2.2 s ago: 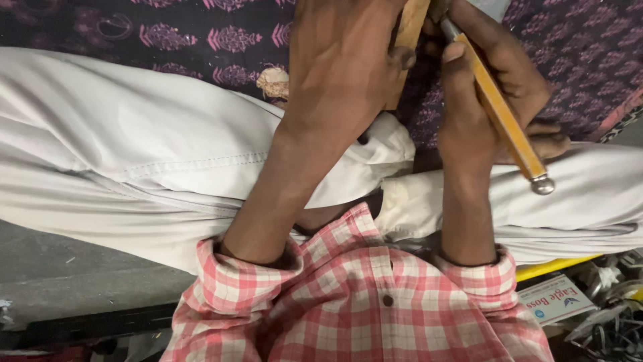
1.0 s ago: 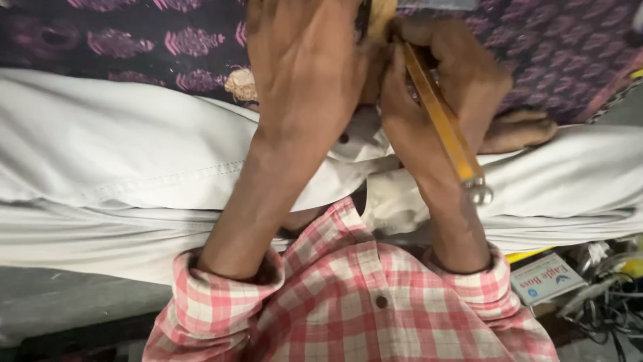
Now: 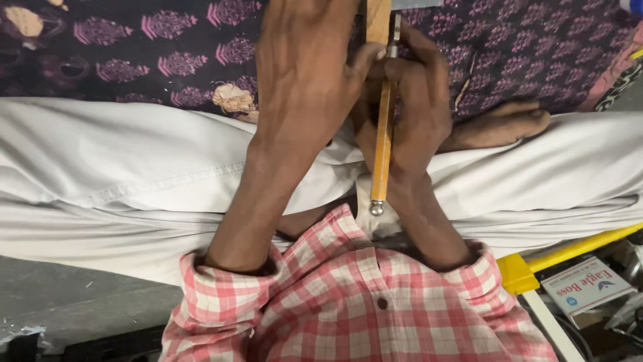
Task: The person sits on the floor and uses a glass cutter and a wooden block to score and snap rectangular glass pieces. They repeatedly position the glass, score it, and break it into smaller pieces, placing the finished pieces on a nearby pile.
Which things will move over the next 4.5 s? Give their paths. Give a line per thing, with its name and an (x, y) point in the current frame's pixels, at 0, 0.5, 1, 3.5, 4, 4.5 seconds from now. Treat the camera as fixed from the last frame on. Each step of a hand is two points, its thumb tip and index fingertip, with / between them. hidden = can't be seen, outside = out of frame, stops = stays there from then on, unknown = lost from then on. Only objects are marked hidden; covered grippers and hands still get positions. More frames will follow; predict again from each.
yellow glass cutter with metal ball end: (385, 119) (390, 116) (438, 98) (479, 87) (485, 88) (460, 106)
long wooden block: (377, 20) (381, 24) hidden (414, 22) (411, 6) hidden
left hand: (373, 46)/outside (373, 45)/(357, 7) unknown
right hand: (362, 79)/(384, 64) (367, 78)/(388, 63) (399, 36)/(417, 18) (440, 19)/(450, 15) (429, 34)/(445, 14) (424, 48)/(437, 39)

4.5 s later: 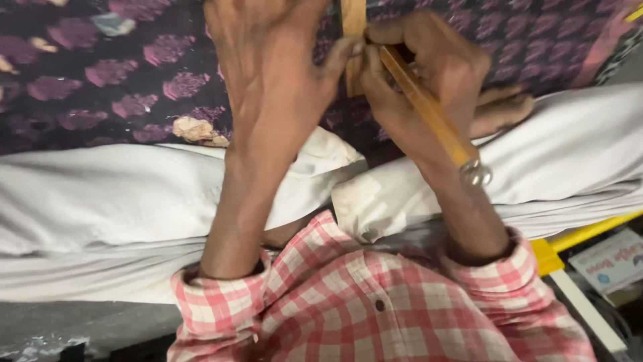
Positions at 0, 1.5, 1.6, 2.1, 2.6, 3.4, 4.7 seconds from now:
yellow glass cutter with metal ball end: (422, 104) (400, 98) (397, 99) (365, 102) (361, 102) (356, 103) (325, 171)
clear glass strip: hidden (341, 32) (338, 28) (310, 39) (327, 33) (300, 44) outside
right hand: (376, 48)/(385, 38) (410, 121)/(395, 84) (405, 127)/(391, 90) (382, 133)/(367, 92) (376, 127)/(363, 90) (375, 131)/(362, 92) (348, 21)/outside

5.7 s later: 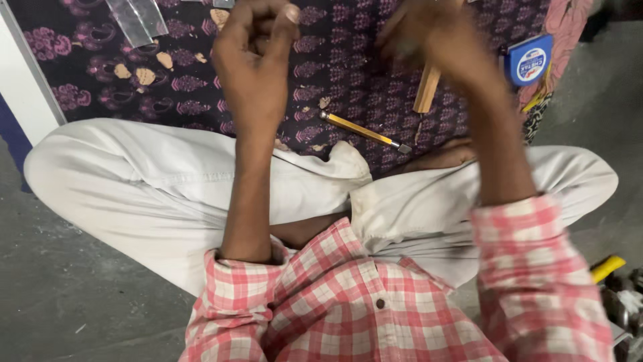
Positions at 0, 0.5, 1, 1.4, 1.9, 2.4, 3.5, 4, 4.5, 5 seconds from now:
yellow glass cutter with metal ball end: (364, 132) (364, 132) (364, 132) (364, 132) (364, 132) (340, 132) (362, 102) (355, 92) (355, 101) (370, 93)
long wooden block: (432, 75) (432, 75) (432, 75) (427, 33) (333, 48) (315, 63) (323, 84) (323, 73) (327, 73) (337, 61)
left hand: (291, 9)/(292, 13) (76, 36)/(103, 74) (68, 53)/(110, 87) (185, 35)/(201, 55) (306, 81)/(296, 39) (330, 91)/(307, 22) (336, 86)/(317, 80) (319, 87)/(311, 74) (326, 80)/(314, 81) (325, 82)/(314, 61)
right hand: (396, 39)/(388, 43) outside unknown

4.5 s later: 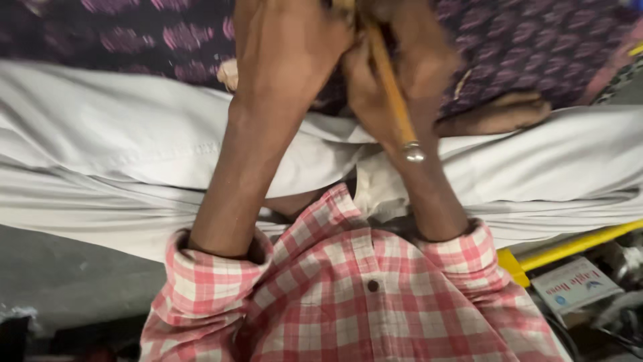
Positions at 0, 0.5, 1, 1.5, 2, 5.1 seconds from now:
yellow glass cutter with metal ball end: (387, 78) (434, 89) (407, 68) (408, 68) (396, 82) (422, 79)
long wooden block: (344, 8) outside outside outside outside outside
left hand: (343, 2)/(325, 2) (342, 7)/outside (340, 11)/outside outside (355, 12)/outside (351, 4)/outside
right hand: (366, 30)/(373, 7) (387, 18)/outside (383, 28)/outside (380, 3)/outside (354, 48)/(376, 40) (375, 6)/outside

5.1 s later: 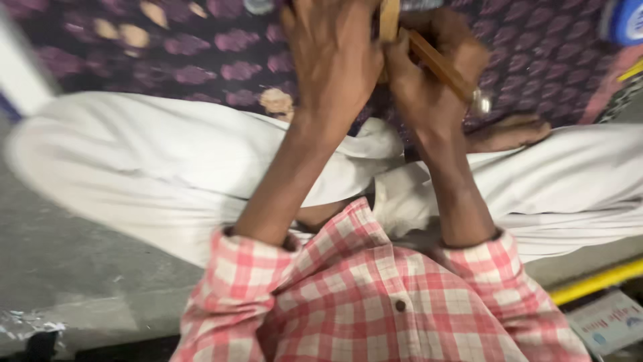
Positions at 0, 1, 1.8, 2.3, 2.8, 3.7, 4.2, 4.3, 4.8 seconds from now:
yellow glass cutter with metal ball end: (438, 64) hidden hidden outside outside (560, 91) (560, 67) (525, 68) (501, 51)
long wooden block: (389, 20) outside outside outside outside outside outside outside outside
left hand: (373, 40)/outside outside outside outside outside (394, 3)/outside (443, 0)/outside outside outside
right hand: (395, 36)/(405, 30) outside outside outside outside (594, 36)/(597, 16) (517, 42)/(568, 29) (495, 45)/(541, 33) (455, 44)/(507, 6)

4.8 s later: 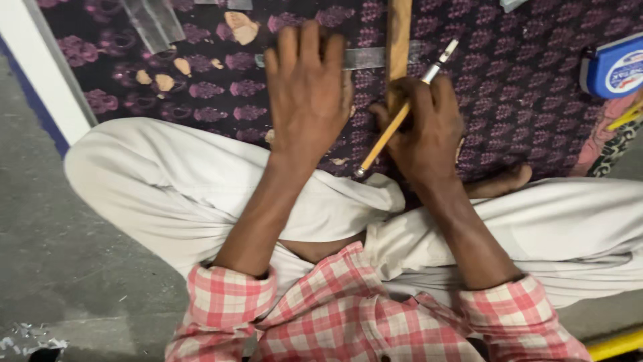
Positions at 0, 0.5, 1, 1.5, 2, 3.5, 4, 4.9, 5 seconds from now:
yellow glass cutter with metal ball end: (404, 113) (401, 103) (487, 104) (469, 98) (447, 101) (421, 142) (417, 152) (528, 157) (544, 136)
long wooden block: (399, 45) (392, 46) (397, 55) (399, 55) (400, 59) (391, 65) (406, 83) (534, 70) (534, 70)
clear glass strip: (374, 57) (399, 53) (399, 53) (399, 53) (399, 53) (399, 53) (399, 53) (388, 44) (394, 37)
left hand: (345, 76)/(336, 41) (389, 83)/(387, 6) (387, 94)/(395, 7) (391, 100)/(397, 17) (388, 92)/(394, 32) (386, 106)/(401, 30) (394, 99)/(401, 22) (363, 63)/(359, 43) (356, 60)/(351, 28)
right hand: (373, 107)/(398, 83) (384, 102)/(392, 80) (434, 77)/(449, 39) (421, 67)/(426, 50) (412, 54)/(420, 46) (396, 105)/(403, 94) (413, 117)/(437, 108) (525, 129)/(527, 118) (484, 139)/(464, 147)

